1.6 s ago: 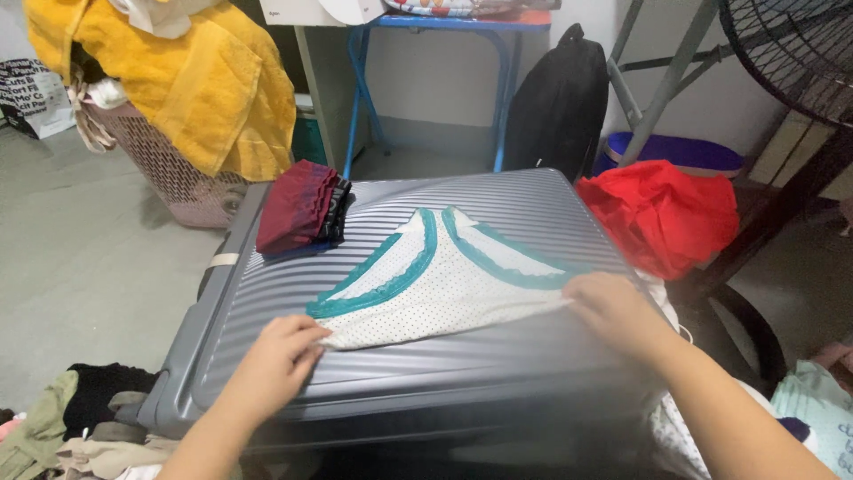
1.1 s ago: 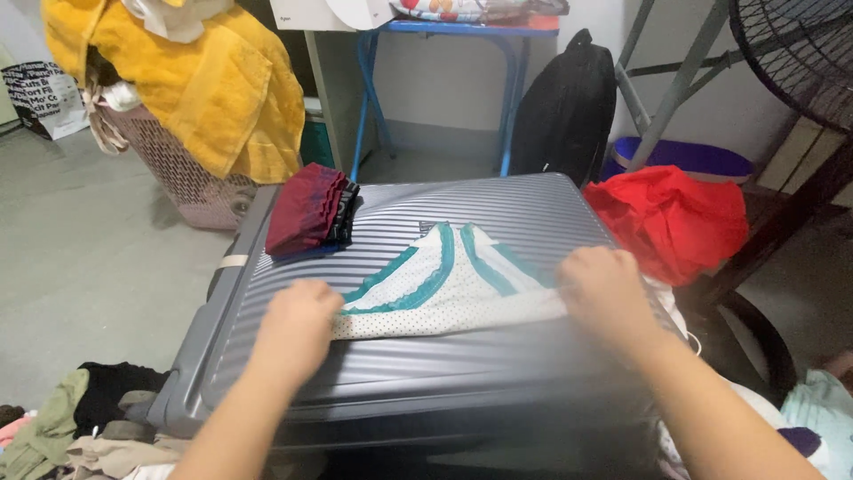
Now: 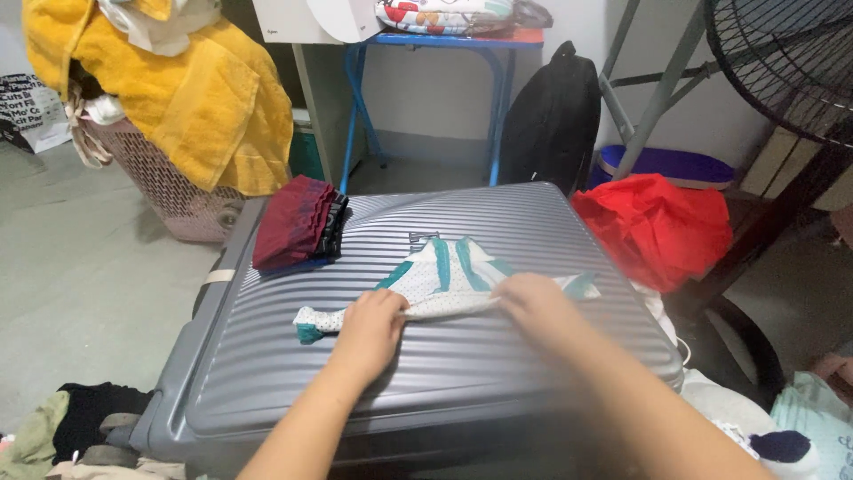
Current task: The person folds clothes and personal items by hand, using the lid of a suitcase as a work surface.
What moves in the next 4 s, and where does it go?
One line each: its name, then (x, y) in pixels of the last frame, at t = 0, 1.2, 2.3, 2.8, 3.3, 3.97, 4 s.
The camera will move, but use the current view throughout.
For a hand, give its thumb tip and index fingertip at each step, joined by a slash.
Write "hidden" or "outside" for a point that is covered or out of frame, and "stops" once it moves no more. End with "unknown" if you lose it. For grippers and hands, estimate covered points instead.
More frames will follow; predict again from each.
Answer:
white dotted underwear with teal trim: (448, 287) (452, 327) (409, 325) (408, 321) (428, 315) (473, 307) (471, 308)
left hand: (404, 319)/(404, 307) (396, 327)/(418, 329) (499, 386)/(495, 366) (471, 372)/(476, 351) (379, 293)/(380, 286) (465, 314)/(467, 282) (464, 314)/(467, 283)
right hand: (499, 305)/(495, 296) (506, 315)/(499, 319) (450, 313)/(439, 309) (444, 316)/(435, 308) (443, 313)/(435, 280) (448, 323)/(438, 285) (447, 320)/(439, 284)

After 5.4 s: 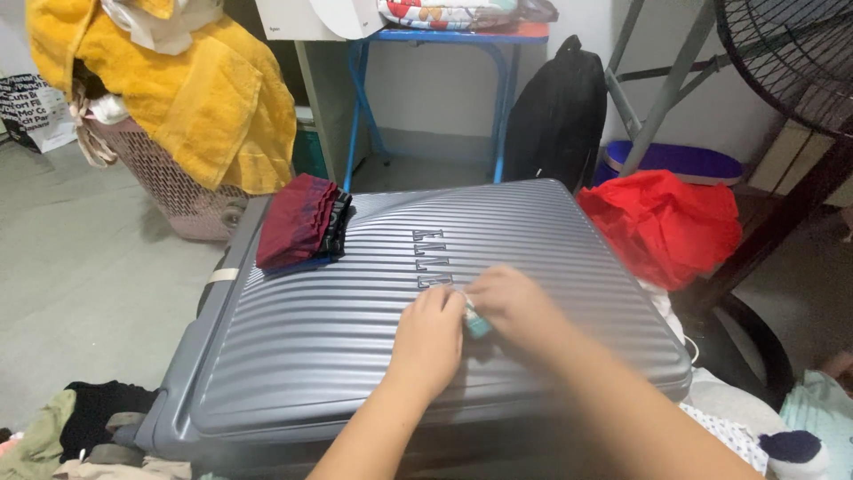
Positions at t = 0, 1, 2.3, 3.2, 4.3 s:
left hand: (458, 319)/(461, 305) (469, 324)/(457, 304) (455, 328)/(460, 317) (438, 308)/(434, 298) (454, 344)/(449, 325)
right hand: (477, 317)/(462, 309) (482, 319)/(488, 307) (475, 322)/(465, 304) (477, 327)/(469, 308) (493, 312)/(474, 301)

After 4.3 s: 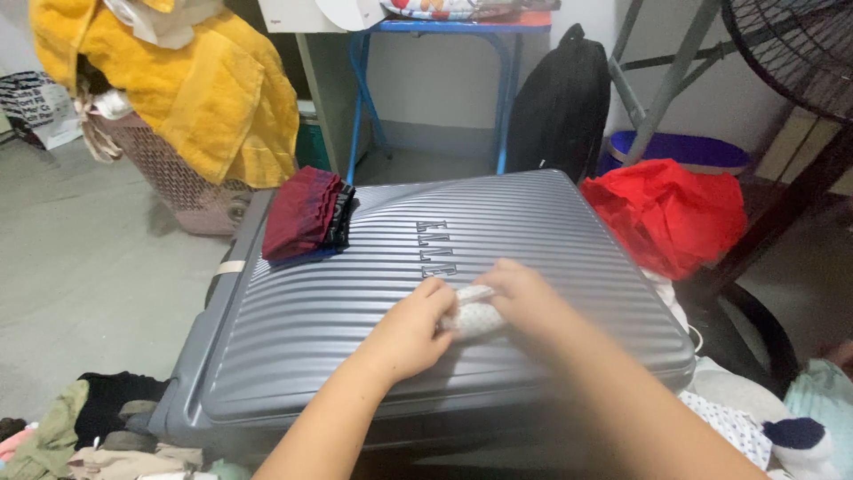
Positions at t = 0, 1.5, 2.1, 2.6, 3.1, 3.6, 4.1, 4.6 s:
white dotted underwear with teal trim: (472, 313) (513, 325) (615, 374) outside (810, 395) hidden hidden hidden
left hand: (453, 334)/(448, 314) (488, 321)/(463, 316) (579, 388)/(575, 351) (671, 477)/(663, 445) outside outside (403, 437)/(404, 418) outside
right hand: (493, 302)/(474, 291) (520, 349)/(522, 316) (618, 419)/(622, 358) outside (794, 426)/(833, 429) (743, 381)/(749, 365) (448, 364)/(445, 324) (322, 371)/(324, 329)

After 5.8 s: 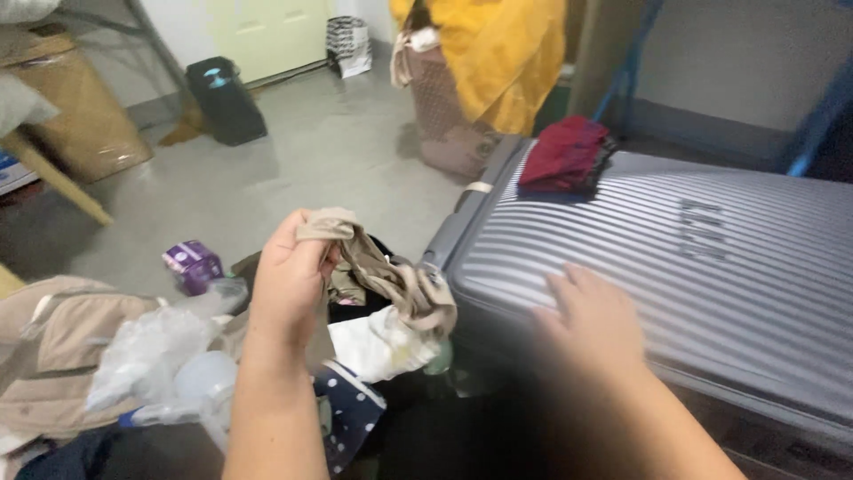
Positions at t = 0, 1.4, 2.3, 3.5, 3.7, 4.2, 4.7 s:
beige strappy top: (386, 273) (776, 409) (807, 399) (792, 391) (776, 385) (818, 400) (767, 396)
left hand: (327, 223)/(334, 231) (588, 327)/(570, 321) (770, 299)/(814, 312) (738, 323)/(785, 319) (739, 299)/(775, 302) (716, 309)/(751, 317) (709, 331)/(726, 350)
right hand: (541, 311)/(552, 273) outside (833, 360)/outside (795, 339)/(778, 313) (809, 342)/(724, 334) outside/(797, 298) outside/(775, 325)

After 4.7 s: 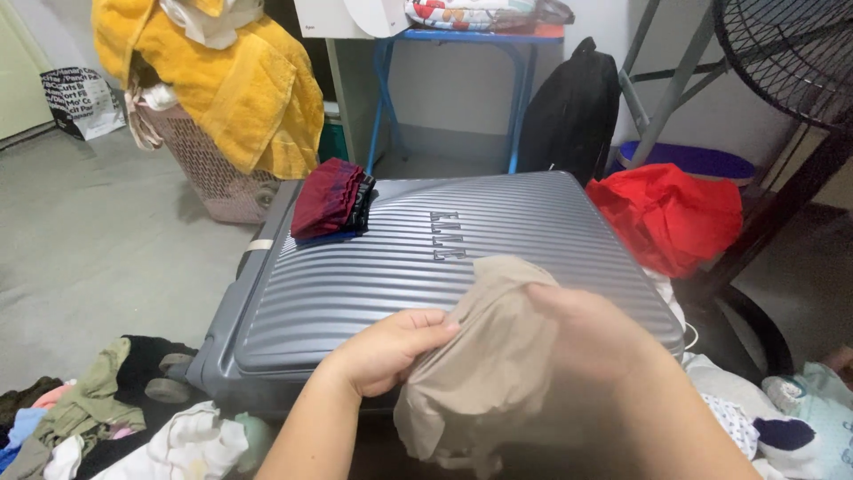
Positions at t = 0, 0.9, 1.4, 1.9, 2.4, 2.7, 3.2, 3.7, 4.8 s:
beige strappy top: (482, 360) (472, 338) (542, 393) (646, 428) (736, 396) (720, 369) (783, 380) stops
olive-gray shorts: (27, 461) (27, 461) (27, 461) (27, 461) (27, 461) (27, 461) (27, 461) (27, 461) outside
left hand: (453, 319)/(469, 329) (399, 301)/(426, 290) (502, 317)/(534, 328) (611, 405)/(626, 386) (653, 434)/(638, 401) outside (581, 445)/(580, 422) (266, 423)/(262, 407) outside
right hand: (531, 286)/(491, 299) (547, 384)/(507, 320) (568, 385)/(526, 356) (668, 415)/(639, 393) (793, 389)/(765, 366) (751, 350)/(739, 334) (713, 338)/(746, 320) (352, 340)/(359, 297) (360, 337)/(366, 296)

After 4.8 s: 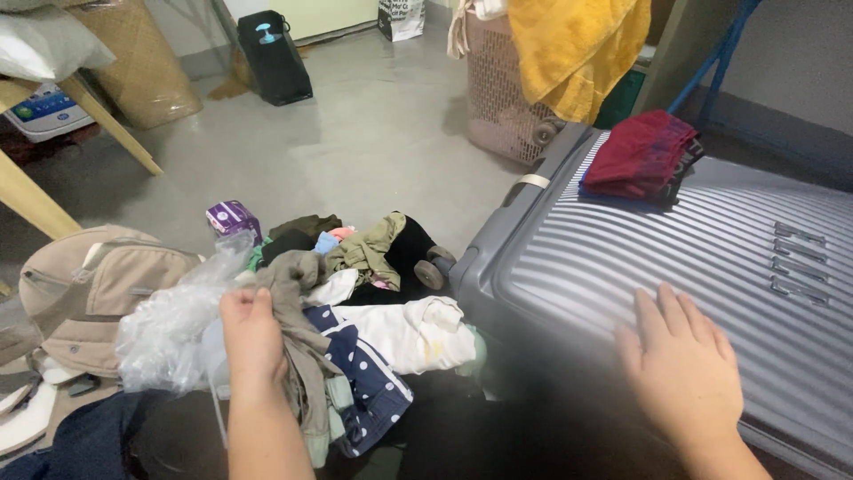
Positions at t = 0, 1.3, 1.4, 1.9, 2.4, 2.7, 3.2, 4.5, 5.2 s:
olive-gray shorts: (300, 340) outside outside outside hidden hidden outside outside hidden
left hand: (264, 291)/(260, 294) (513, 285)/(518, 273) (463, 263)/(467, 256) (465, 287)/(506, 273) (525, 235)/(573, 235) (571, 158)/(635, 167) outside outside outside
right hand: (623, 331)/(647, 290) (730, 311)/(721, 274) (796, 321)/(793, 278) (804, 389)/(790, 386) outside outside unknown

